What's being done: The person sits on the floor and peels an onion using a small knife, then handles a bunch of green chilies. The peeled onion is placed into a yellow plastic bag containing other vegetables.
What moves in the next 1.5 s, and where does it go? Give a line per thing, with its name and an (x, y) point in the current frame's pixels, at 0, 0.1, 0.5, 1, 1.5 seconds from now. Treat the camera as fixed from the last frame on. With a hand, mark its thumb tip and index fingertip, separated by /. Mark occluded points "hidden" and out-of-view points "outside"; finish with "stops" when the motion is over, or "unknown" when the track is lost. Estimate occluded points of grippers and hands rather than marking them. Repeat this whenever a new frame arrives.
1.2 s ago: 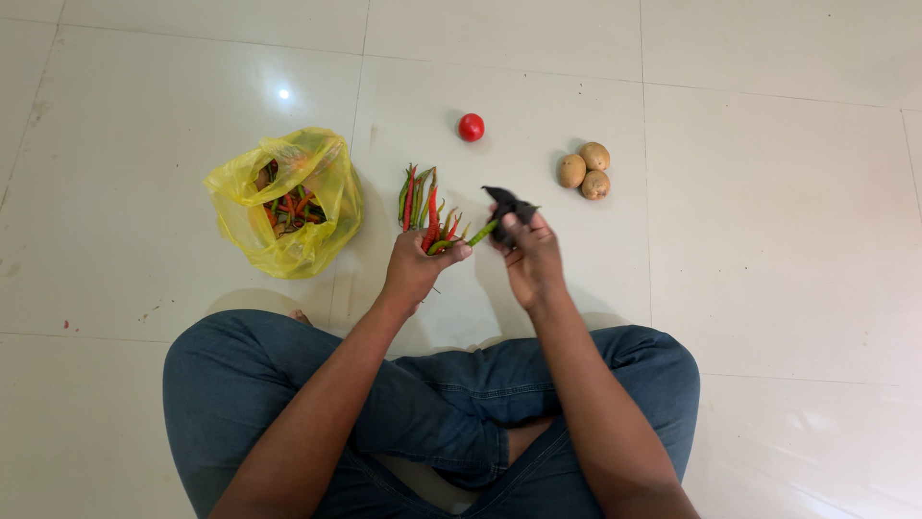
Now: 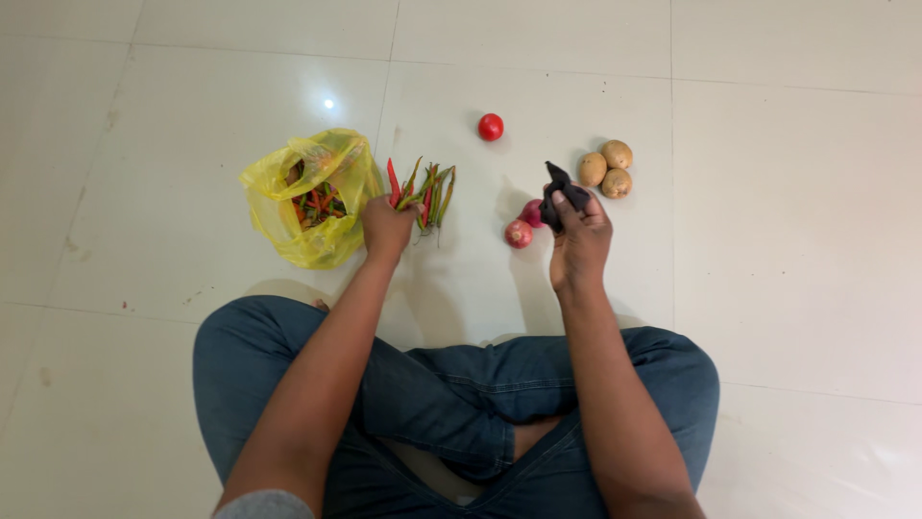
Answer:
bunch of red and green chilies: (399, 196) (402, 193) (404, 192) (416, 230) (421, 228)
black cloth: (562, 199) (554, 201) (543, 204) (480, 224) (478, 225)
left hand: (421, 206)/(410, 208) (419, 202)/(408, 205) (428, 194)/(415, 191) (428, 227)/(443, 214) (445, 230)/(441, 223)
right hand: (559, 197)/(565, 182) (552, 199)/(558, 184) (545, 201)/(543, 189) (486, 226)/(478, 212) (482, 225)/(476, 212)

